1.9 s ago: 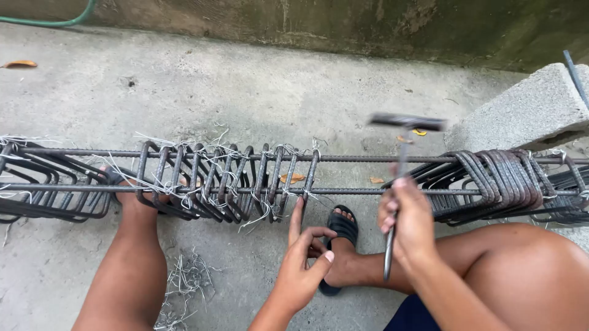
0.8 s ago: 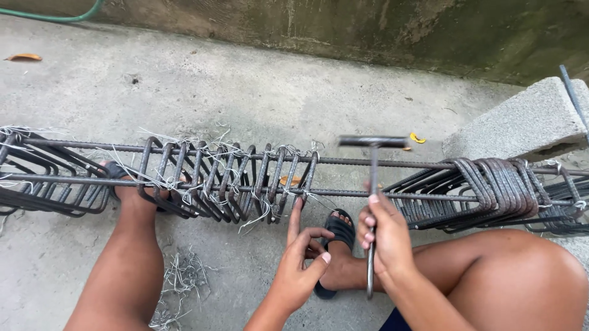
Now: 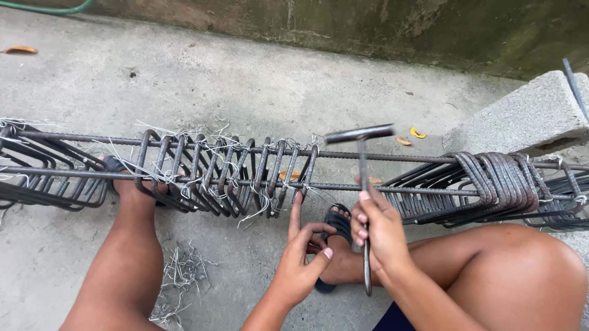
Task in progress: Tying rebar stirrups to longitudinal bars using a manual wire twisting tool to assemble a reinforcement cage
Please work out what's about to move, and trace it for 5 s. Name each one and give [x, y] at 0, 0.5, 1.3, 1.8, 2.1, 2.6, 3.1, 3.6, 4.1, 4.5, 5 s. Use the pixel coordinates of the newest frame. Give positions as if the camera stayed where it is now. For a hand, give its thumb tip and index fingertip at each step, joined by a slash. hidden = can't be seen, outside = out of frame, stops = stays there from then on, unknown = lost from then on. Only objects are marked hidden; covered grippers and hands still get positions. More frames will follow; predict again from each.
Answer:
T-shaped metal wire twisting tool: [364, 170] [354, 148] [307, 144] [289, 183] [291, 182] [276, 177] [288, 173] [270, 178] [306, 170] [302, 183] [313, 174]
left hand: [328, 254]/[333, 233] [327, 249]/[326, 224] [322, 252]/[326, 232] [310, 252]/[314, 236] [312, 254]/[320, 237] [317, 253]/[322, 237] [317, 252]/[324, 237] [315, 251]/[323, 239] [321, 253]/[322, 228] [332, 253]/[340, 239] [336, 259]/[346, 243]
right hand: [362, 195]/[355, 176] [364, 188]/[355, 165] [355, 134]/[335, 131] [332, 165]/[319, 167] [329, 168]/[322, 169] [333, 163]/[304, 162] [341, 168]/[327, 167] [312, 170]/[292, 166] [353, 162]/[335, 158] [347, 172]/[336, 170] [362, 160]/[346, 160]

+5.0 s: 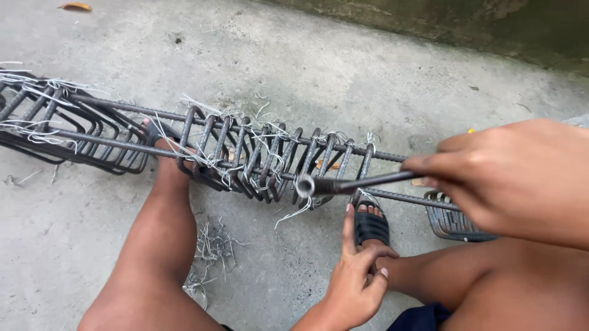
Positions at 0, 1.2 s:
T-shaped metal wire twisting tool: [375, 180] [364, 168]
left hand: [381, 272]/[395, 257] [359, 254]/[368, 237]
right hand: [442, 175]/[418, 171] [434, 170]/[410, 157]

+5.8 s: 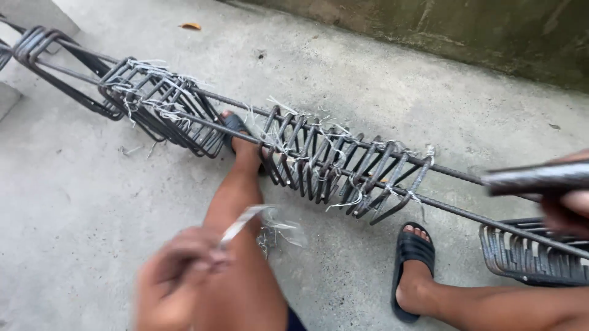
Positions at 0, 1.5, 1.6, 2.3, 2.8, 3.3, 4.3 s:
T-shaped metal wire twisting tool: [548, 179] [471, 132] [465, 119] [379, 185] [392, 162] [405, 184] [484, 261]
piece of silver tie wire: [253, 219] [358, 185] [333, 190] [312, 205] [322, 205] [330, 193] [397, 213]
left hand: [203, 255]/[207, 253] [365, 207]/[369, 197] [328, 210]/[334, 198] [307, 212]/[326, 216] [315, 209]/[329, 197] [329, 200]/[351, 187] [394, 215]/[399, 218]
right hand: outside/[534, 155] [456, 133]/[427, 140] [448, 121]/[434, 145] [377, 201]/[363, 193] [391, 172]/[390, 186] [388, 207]/[367, 179] [458, 287]/[490, 271]

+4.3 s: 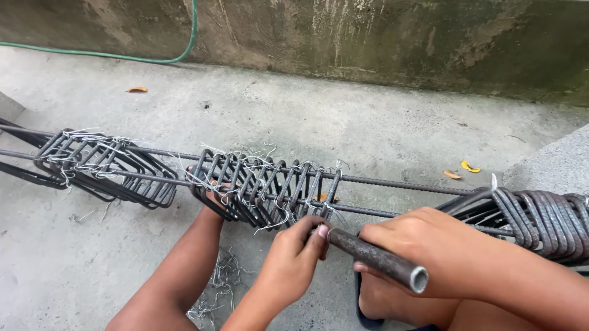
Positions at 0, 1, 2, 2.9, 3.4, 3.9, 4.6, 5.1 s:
T-shaped metal wire twisting tool: [379, 257] [311, 217] [286, 223] [359, 223] [370, 262] [371, 246] [339, 283] [372, 226]
piece of silver tie wire: [326, 230] [272, 217] [247, 210] [286, 241] [294, 249] [303, 257] [296, 243] [291, 233]
left hand: [322, 232]/[330, 235] [263, 214]/[280, 209] [243, 214]/[255, 206] [282, 233]/[290, 233] [308, 236]/[314, 253] [293, 261]/[297, 259] [308, 287]/[306, 277] [298, 237]/[308, 227]
right hand: [364, 285]/[383, 265] [290, 236]/[314, 233] [272, 227]/[252, 194] [316, 258]/[292, 242] [312, 256]/[324, 258] [338, 289]/[312, 271] [333, 310]/[328, 298] [353, 244]/[338, 220]

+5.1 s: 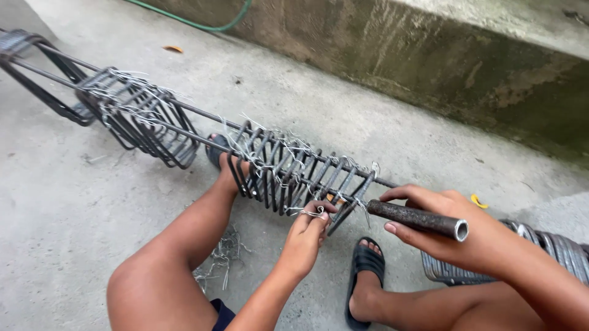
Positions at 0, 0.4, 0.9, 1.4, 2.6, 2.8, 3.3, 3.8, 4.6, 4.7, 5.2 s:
T-shaped metal wire twisting tool: [417, 219] [431, 197] [371, 188] [368, 190] [369, 233] [369, 235] [375, 240] [407, 212] [365, 202] [370, 208] [389, 223]
piece of silver tie wire: [318, 212] [354, 218] [347, 199] [332, 198] [344, 232] [345, 240] [326, 222] [309, 206] [311, 209] [313, 209] [330, 211]
left hand: [324, 218]/[335, 211] [345, 213]/[352, 201] [337, 200]/[335, 185] [327, 208]/[329, 196] [344, 242]/[354, 224] [345, 259]/[347, 239] [349, 244]/[373, 247] [289, 214]/[307, 231] [305, 226]/[323, 246] [305, 223]/[319, 247] [319, 216]/[315, 247]
right hand: [394, 230]/[383, 206] [408, 202]/[392, 176] [350, 198]/[336, 172] [351, 200]/[331, 170] [352, 237]/[333, 222] [352, 239]/[333, 221] [352, 247]/[339, 226] [384, 221]/[367, 178] [361, 204]/[333, 196] [355, 216]/[334, 198] [371, 235]/[347, 209]

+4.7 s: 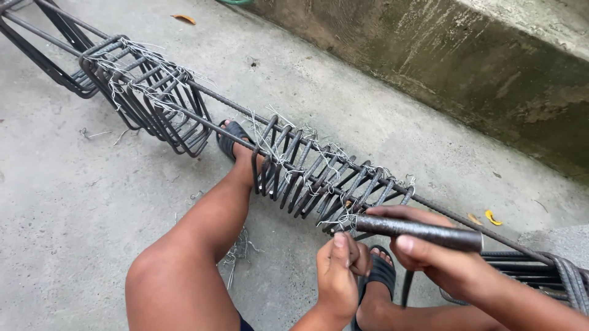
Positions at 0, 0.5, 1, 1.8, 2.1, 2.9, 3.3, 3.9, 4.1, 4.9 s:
T-shaped metal wire twisting tool: [419, 234] [446, 257] [449, 237] [446, 268] [447, 284] [427, 255] [436, 248] [427, 251] [433, 255] [475, 316]
piece of silver tie wire: [346, 222] [369, 230] [370, 259] [368, 271] [359, 269] [353, 246] [364, 256] [356, 246] [356, 246] [371, 250]
left hand: [336, 237]/[349, 265] [355, 233]/[349, 269] [357, 275]/[378, 244] [369, 248]/[370, 252] [365, 227]/[376, 244] [340, 198]/[347, 234] [372, 191]/[379, 211] [343, 161]/[346, 206] [335, 156]/[341, 200] [331, 169]/[327, 205]
right hand: [402, 242]/[374, 214] [423, 268]/[394, 232] [429, 247]/[397, 228] [434, 287]/[396, 270] [432, 299]/[392, 276] [412, 268]/[378, 246] [425, 263]/[382, 243] [413, 266]/[377, 248] [415, 271]/[383, 248] [450, 321]/[421, 272]

